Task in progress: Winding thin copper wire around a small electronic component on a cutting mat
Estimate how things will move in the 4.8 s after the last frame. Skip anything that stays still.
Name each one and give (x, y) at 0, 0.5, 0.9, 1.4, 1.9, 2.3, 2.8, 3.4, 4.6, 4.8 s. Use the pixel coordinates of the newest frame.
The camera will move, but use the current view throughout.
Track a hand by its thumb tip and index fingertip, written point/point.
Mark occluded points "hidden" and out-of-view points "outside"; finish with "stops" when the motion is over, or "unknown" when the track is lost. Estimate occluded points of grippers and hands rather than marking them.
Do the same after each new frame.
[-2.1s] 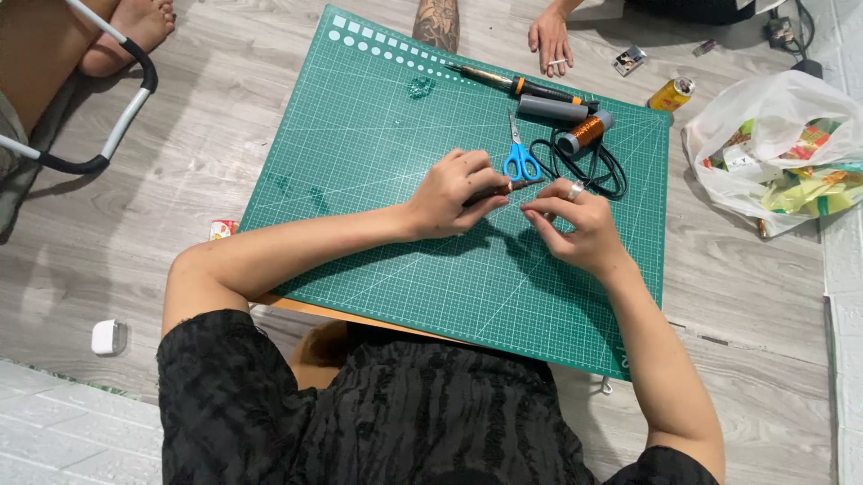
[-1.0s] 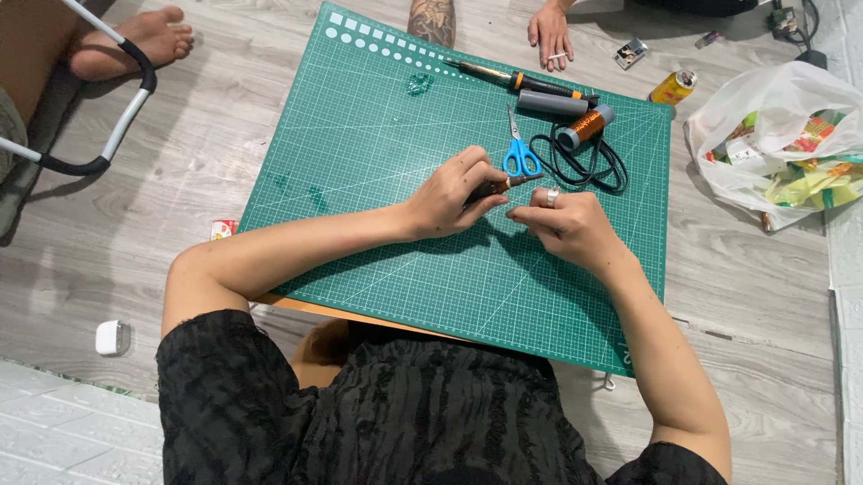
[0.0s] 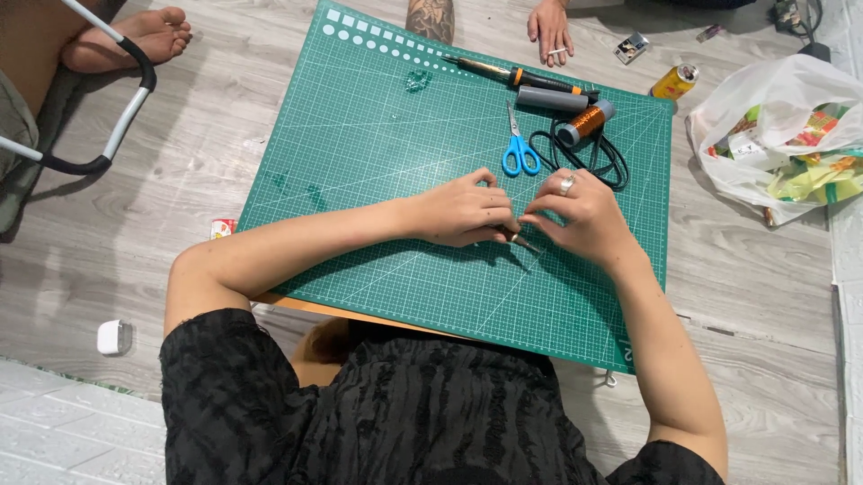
dark precision screwdriver with copper-colored ends: (502, 230) (498, 232) (499, 222) (500, 218) (504, 214) (489, 188) (486, 184) (482, 190) (473, 182) (471, 181)
left hand: (510, 242)/(510, 229) (509, 244)/(508, 222) (508, 228)/(513, 211) (505, 223)/(509, 210) (506, 211)/(510, 208) (507, 195)/(504, 196) (497, 184)/(510, 175) (499, 168)/(514, 163) (487, 157)/(501, 141) (484, 152)/(500, 140)
right hand: (523, 215)/(531, 210) (522, 216)/(538, 214) (522, 215)/(538, 216) (521, 217)/(533, 217) (531, 224)/(529, 221) (520, 212)/(517, 202) (516, 205)/(506, 200) (516, 196)/(509, 194) (512, 202)/(510, 184) (505, 210)/(502, 213)

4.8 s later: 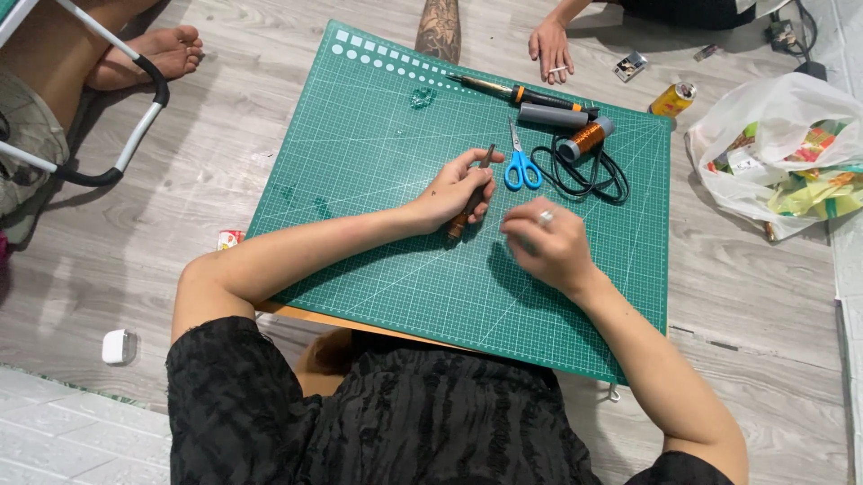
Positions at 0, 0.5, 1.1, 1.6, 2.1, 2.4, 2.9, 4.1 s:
right hand: (505, 225)/(502, 227) (480, 245)/(478, 237) (505, 240)/(498, 241) (576, 211)/(565, 213) (541, 208)/(550, 215) (483, 237)/(478, 223) (461, 268)/(456, 279) (550, 211)/(526, 206)

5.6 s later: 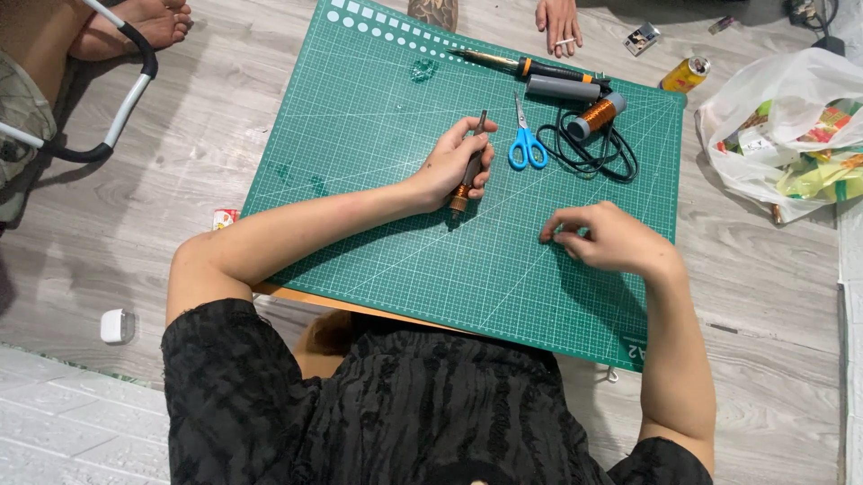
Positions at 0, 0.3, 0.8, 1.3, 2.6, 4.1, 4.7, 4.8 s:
right hand: (558, 235)/(547, 241) (593, 207)/(599, 244) (625, 200)/(633, 167) (504, 210)/(496, 197) (575, 190)/(556, 187) (491, 232)/(475, 239) (618, 202)/(621, 184) (622, 203)/(648, 174)

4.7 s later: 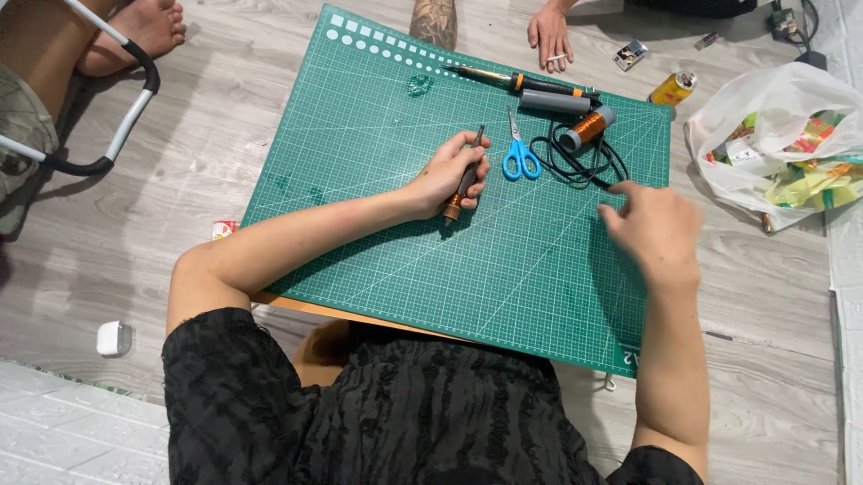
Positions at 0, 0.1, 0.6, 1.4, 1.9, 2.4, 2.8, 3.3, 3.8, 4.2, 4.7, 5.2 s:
dark precision screwdriver with copper-colored ends: (467, 178) (467, 178) (434, 174) (465, 180) (465, 182) (465, 186) (465, 171) (469, 165) (481, 191) (484, 208) (484, 211) (484, 203)
left hand: (477, 148)/(488, 143) (480, 151)/(490, 147) (452, 151)/(460, 147) (481, 156)/(492, 149) (478, 156)/(490, 148) (477, 160)/(487, 148) (480, 148)/(484, 140) (489, 165)/(490, 144) (494, 195)/(510, 172) (492, 218)/(514, 203) (491, 222)/(500, 195) (492, 214)/(501, 176)
right hand: (612, 210)/(615, 193) (616, 212)/(641, 183) (637, 238)/(655, 206) (513, 182)/(517, 158) (502, 186)/(496, 178) (501, 192)/(491, 187) (513, 180)/(498, 177) (509, 182)/(495, 182) (511, 189)/(511, 202) (514, 180)/(501, 176) (509, 174)/(508, 173) (516, 180)/(519, 181)

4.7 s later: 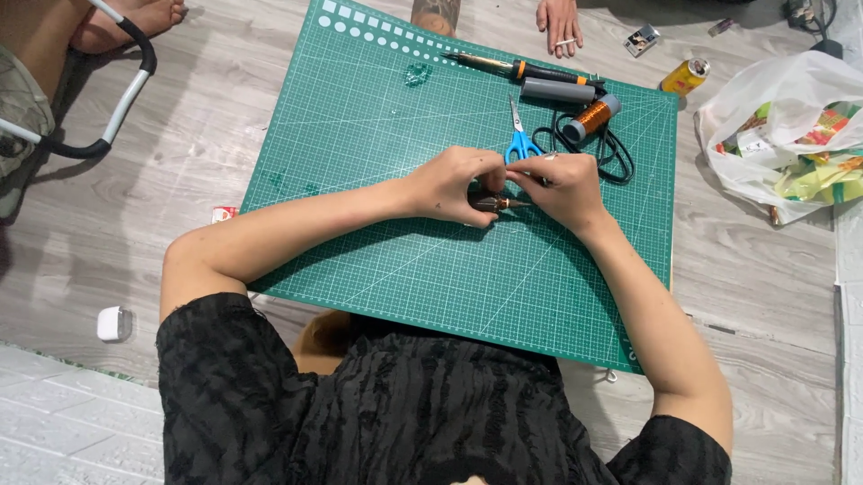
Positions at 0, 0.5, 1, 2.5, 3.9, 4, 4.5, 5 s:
dark precision screwdriver with copper-colored ends: (485, 203) (486, 196) (483, 180) (486, 192) (486, 203) (487, 206) (487, 194) (484, 172)
left hand: (492, 215)/(502, 187) (494, 207)/(504, 168) (494, 189)/(494, 174) (495, 202)/(501, 186) (500, 215)/(503, 199) (500, 218)/(503, 202) (502, 205)/(501, 183) (501, 182)/(496, 163)
right hand: (512, 166)/(511, 165) (519, 173)/(522, 174) (517, 179)/(519, 181) (517, 184)/(517, 190) (523, 175)/(519, 182) (521, 175)/(517, 182) stops

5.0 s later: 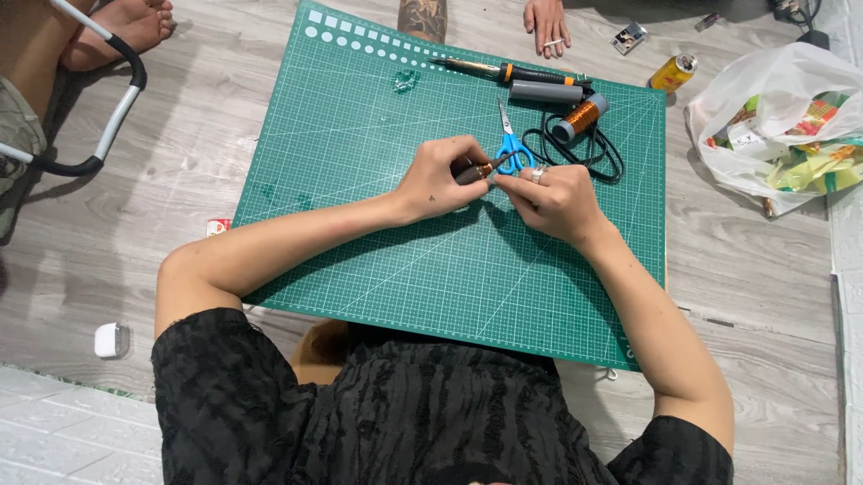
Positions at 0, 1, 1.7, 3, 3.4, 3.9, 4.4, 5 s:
dark precision screwdriver with copper-colored ends: (472, 174) (477, 205) (479, 197) (477, 196) (480, 198) (480, 188) (476, 171) (476, 161)
left hand: (490, 182)/(484, 164) (497, 207)/(501, 197) (497, 204)/(498, 180) (497, 205)/(500, 191) (494, 208)/(501, 179) (498, 196)/(499, 178) (494, 176)/(491, 160) (498, 163)/(499, 146)
right hand: (509, 178)/(500, 181) (508, 193)/(503, 187) (507, 186)/(508, 190) (508, 182)/(512, 179) (509, 177)/(512, 182) (508, 183)/(515, 186) (513, 172)/(514, 178) (512, 168)/(508, 165)

